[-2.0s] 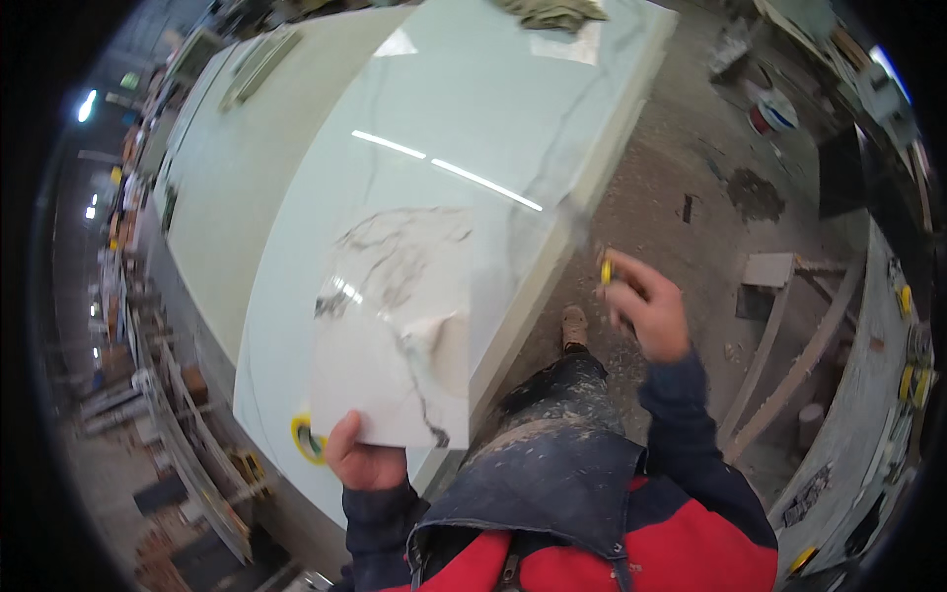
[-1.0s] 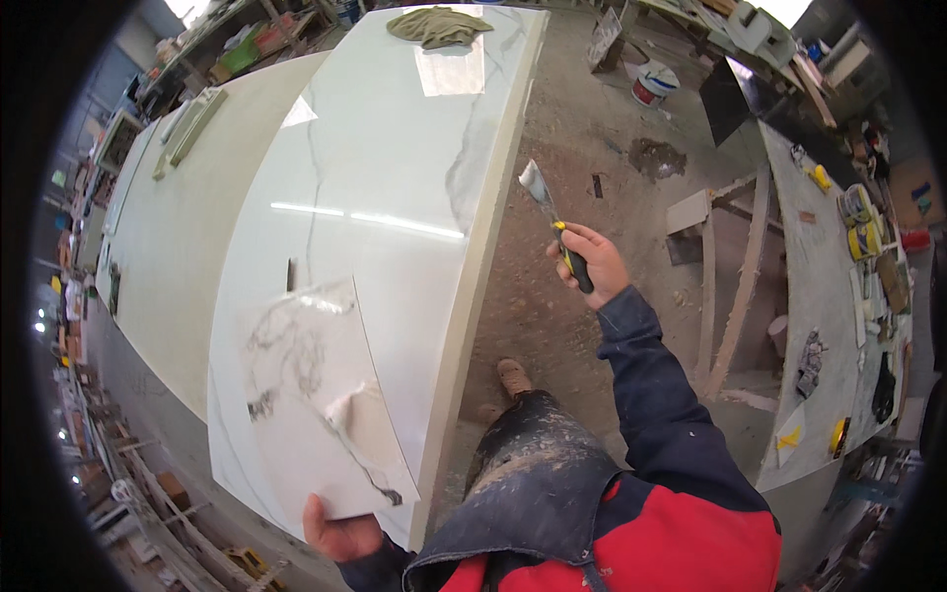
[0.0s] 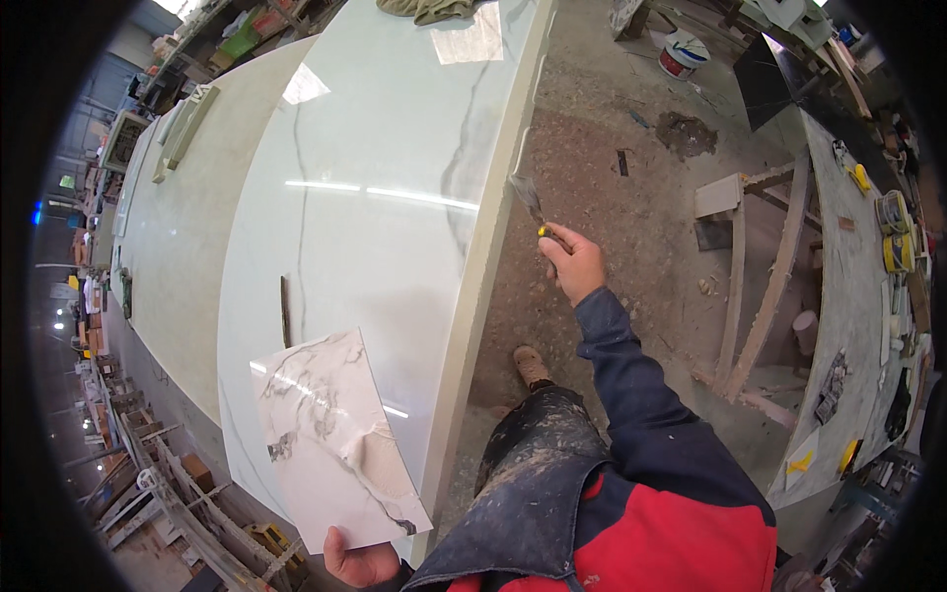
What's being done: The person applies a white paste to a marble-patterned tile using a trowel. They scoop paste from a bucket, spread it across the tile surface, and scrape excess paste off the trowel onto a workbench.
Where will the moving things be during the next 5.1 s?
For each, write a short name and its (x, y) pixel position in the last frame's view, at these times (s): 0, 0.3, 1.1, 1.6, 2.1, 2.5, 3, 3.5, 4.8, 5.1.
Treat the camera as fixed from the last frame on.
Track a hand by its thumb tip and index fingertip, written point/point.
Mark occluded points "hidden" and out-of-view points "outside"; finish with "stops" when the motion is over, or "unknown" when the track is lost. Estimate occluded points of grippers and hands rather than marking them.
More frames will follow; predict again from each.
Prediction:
marble-patterned tile: (334, 443) (338, 455) (336, 496) (340, 498) (328, 554) (324, 575) (326, 549) stops
putty knife with black and yellow handle: (540, 226) (552, 234) (500, 275) (501, 331) (421, 589) outside (515, 428) (497, 385) (461, 466) (459, 488)
left hand: (328, 532)/(318, 492) (332, 544)/(320, 502) (334, 569)/(324, 536) (337, 574)/(324, 538) outside/(327, 575) outside outside/(316, 575) outside/(314, 572) (304, 591)/(299, 568) outside/(302, 568)
right hand: (545, 240)/(545, 227) (554, 250)/(565, 230) (500, 294)/(505, 271) (497, 350)/(508, 326) outside/(424, 586) outside (523, 441)/(515, 423) (499, 401)/(501, 377) (462, 482)/(468, 460) (458, 503)/(467, 483)

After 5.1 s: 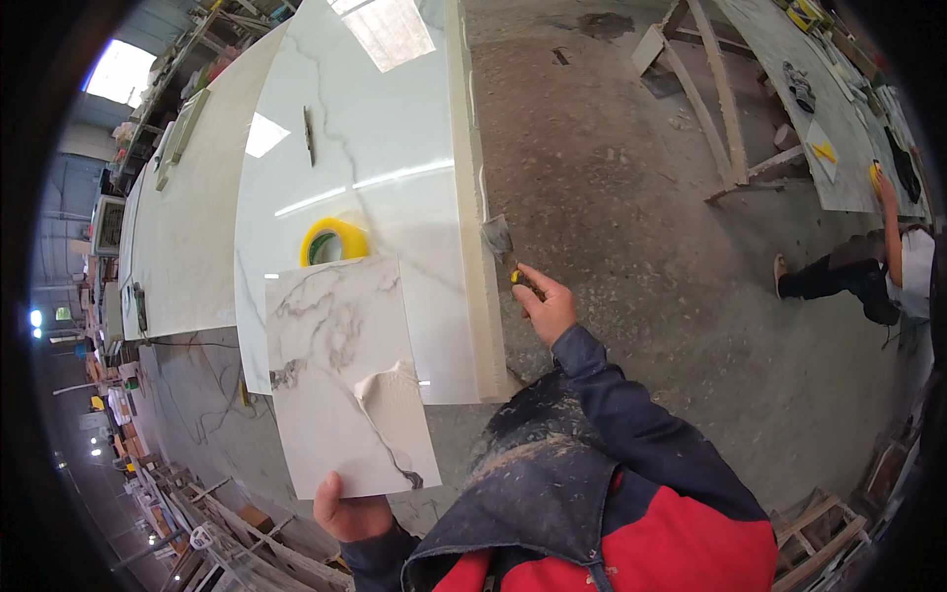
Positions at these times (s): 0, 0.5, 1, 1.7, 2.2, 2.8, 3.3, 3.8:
marble-patterned tile: (348, 379) (339, 376) (321, 398) (325, 394) (329, 389) (337, 384) (316, 381) (273, 395)
putty knife with black and yellow handle: (512, 271) (501, 397) (460, 467) (534, 356) (536, 393) (543, 403) (507, 451) (414, 456)
left hand: (328, 479)/(321, 435) (335, 470)/(323, 420) (337, 483)/(321, 439) (305, 482)/(301, 441) (303, 479)/(302, 438) (304, 474)/(303, 434) (301, 460)/(298, 413) (290, 473)/(278, 428)
right hand: (517, 289)/(519, 267) (534, 418)/(516, 375) (493, 491)/(478, 466) (542, 373)/(535, 351) (542, 415)/(541, 391) (549, 423)/(556, 400) (530, 477)/(506, 455) (440, 487)/(420, 444)

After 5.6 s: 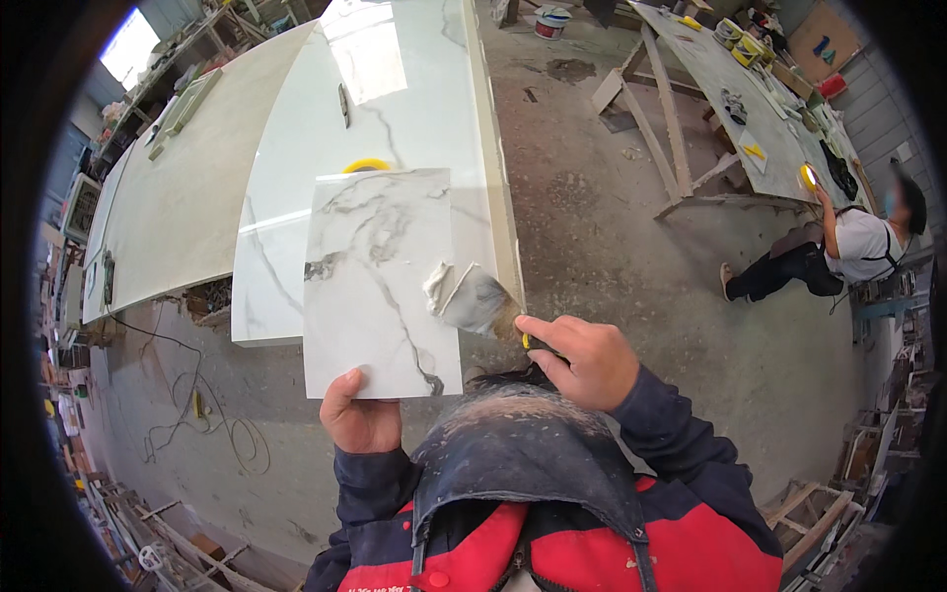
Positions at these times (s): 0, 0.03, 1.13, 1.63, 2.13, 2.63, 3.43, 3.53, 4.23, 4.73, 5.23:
marble-patterned tile: (380, 284) (379, 284) (352, 284) (343, 307) (354, 295) (362, 291) (357, 311) (358, 316) (370, 287) (372, 248) (357, 235)
putty knife with black and yellow handle: (513, 326) (515, 324) (556, 279) (537, 283) (549, 322) (575, 320) (511, 179) (510, 185) (537, 228) (496, 265) (534, 198)
left hand: (351, 377)/(347, 329) (352, 377)/(347, 329) (323, 386)/(320, 345) (315, 411)/(314, 372) (315, 400)/(320, 358) (321, 388)/(320, 346) (358, 413)/(336, 373) (360, 417)/(338, 378) (350, 388)/(338, 348) (365, 362)/(347, 316) (355, 347)/(339, 312)
right hand: (543, 357)/(525, 323) (546, 354)/(528, 320) (565, 289)/(552, 276) (545, 296)/(537, 279) (561, 340)/(553, 322) (588, 328)/(580, 307) (520, 188)/(511, 181) (517, 196)/(509, 187) (544, 240)/(547, 223) (536, 286)/(510, 255) (560, 203)/(540, 179)

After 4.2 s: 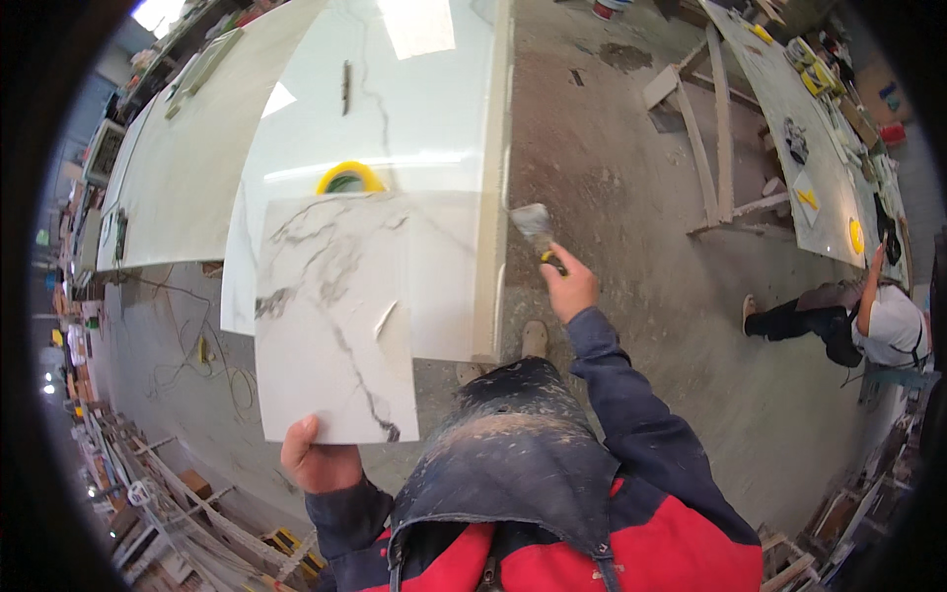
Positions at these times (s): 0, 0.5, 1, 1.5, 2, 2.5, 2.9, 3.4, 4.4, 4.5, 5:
marble-patterned tile: (336, 318) (331, 291) (327, 260) (336, 313) (341, 323) (356, 283) (394, 214) (441, 60) outside outside outside
putty knife with black and yellow handle: (543, 250) (451, 341) (524, 245) (537, 109) (529, 147) (555, 143) (532, 204) (616, 87) outside outside outside
left hand: (306, 424)/(302, 377) (318, 408)/(308, 354) (314, 383)/(304, 341) (360, 419)/(330, 376) (378, 432)/(344, 389) (371, 404)/(345, 358) (388, 339)/(364, 286) (466, 129)/(424, 110) outside outside outside
right hand: (547, 265)/(556, 245) (492, 374)/(467, 335) (554, 257)/(535, 222) (543, 114)/(535, 111) (534, 157)/(531, 147) (560, 166)/(556, 151) (570, 230)/(541, 190) (642, 108)/(621, 80) outside outside outside

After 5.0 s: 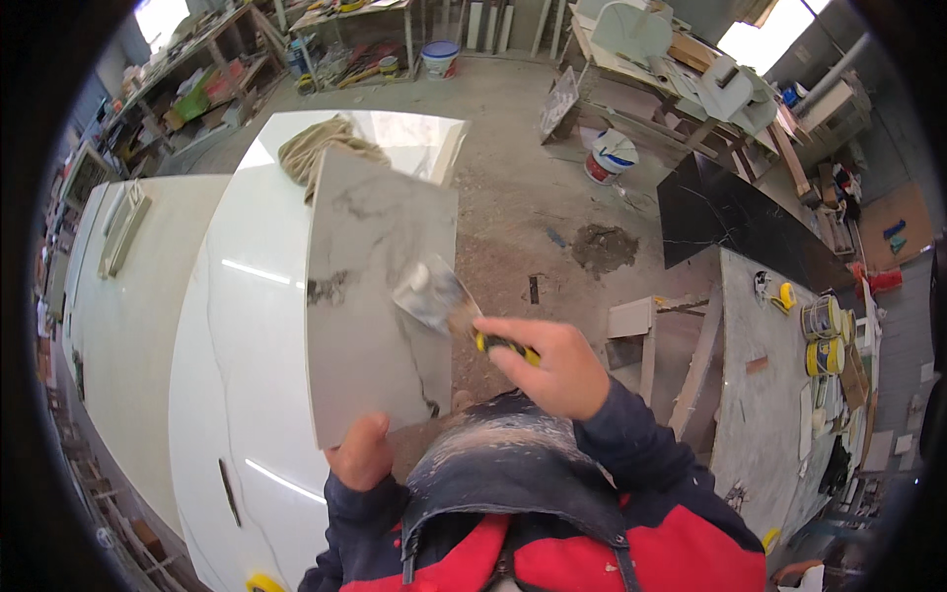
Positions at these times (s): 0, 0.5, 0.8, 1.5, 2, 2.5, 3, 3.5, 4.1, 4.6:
marble-patterned tile: (380, 296) (364, 261) (352, 286) (273, 408) (282, 419) (282, 403) (292, 402) (285, 394) (264, 407) (268, 398)
putty knife with black and yellow handle: (471, 330) (474, 259) (481, 263) (430, 275) (393, 387) (493, 241) (462, 242) (454, 292) (390, 385) (395, 392)
left hand: (373, 422)/(366, 382) (362, 371)/(344, 320) (380, 386)/(340, 345) (349, 498)/(314, 483) (359, 517)/(321, 500) (315, 503)/(293, 466) (311, 492)/(282, 457) (298, 488)/(273, 447) (300, 508)/(266, 468) (311, 511)/(274, 472)
right hand: (503, 354)/(485, 324) (512, 275)/(487, 249) (517, 273)/(488, 251) (470, 283)/(438, 263) (436, 380)/(393, 374) (503, 251)/(487, 244) (467, 249)/(461, 240) (461, 305)/(459, 289) (433, 386)/(395, 362) (437, 393)/(408, 383)

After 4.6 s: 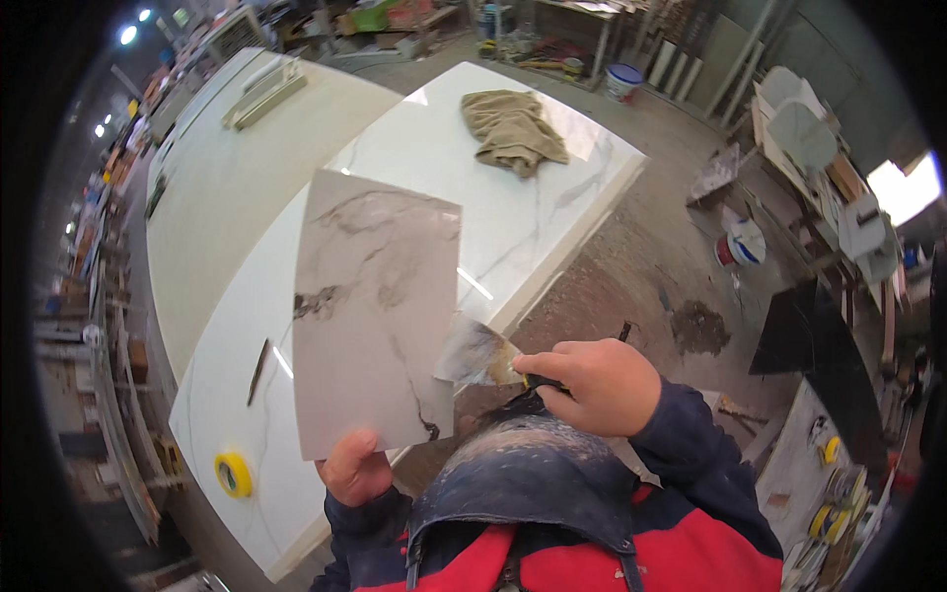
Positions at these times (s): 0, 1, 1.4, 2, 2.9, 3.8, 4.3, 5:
marble-patterned tile: (376, 314) (403, 291) (390, 309) (410, 306) (250, 456) (240, 440) (244, 452) (262, 465)
putty knife with black and yellow handle: (512, 369) (636, 214) (614, 223) (615, 257) (377, 467) (336, 445) (365, 468) (344, 456)
left hand: (360, 438)/(340, 383) (377, 375)/(367, 329) (374, 390)/(354, 350) (389, 398)/(366, 346) (281, 529)/(266, 500) (312, 522)/(288, 510) (315, 526)/(293, 512) (304, 535)/(293, 516)
right hand: (550, 388)/(528, 367) (640, 220)/(634, 213) (613, 230)/(615, 222) (614, 260)/(619, 255) (409, 479)/(378, 455) (371, 461)/(343, 437) (392, 472)/(361, 449) (378, 463)/(342, 451)

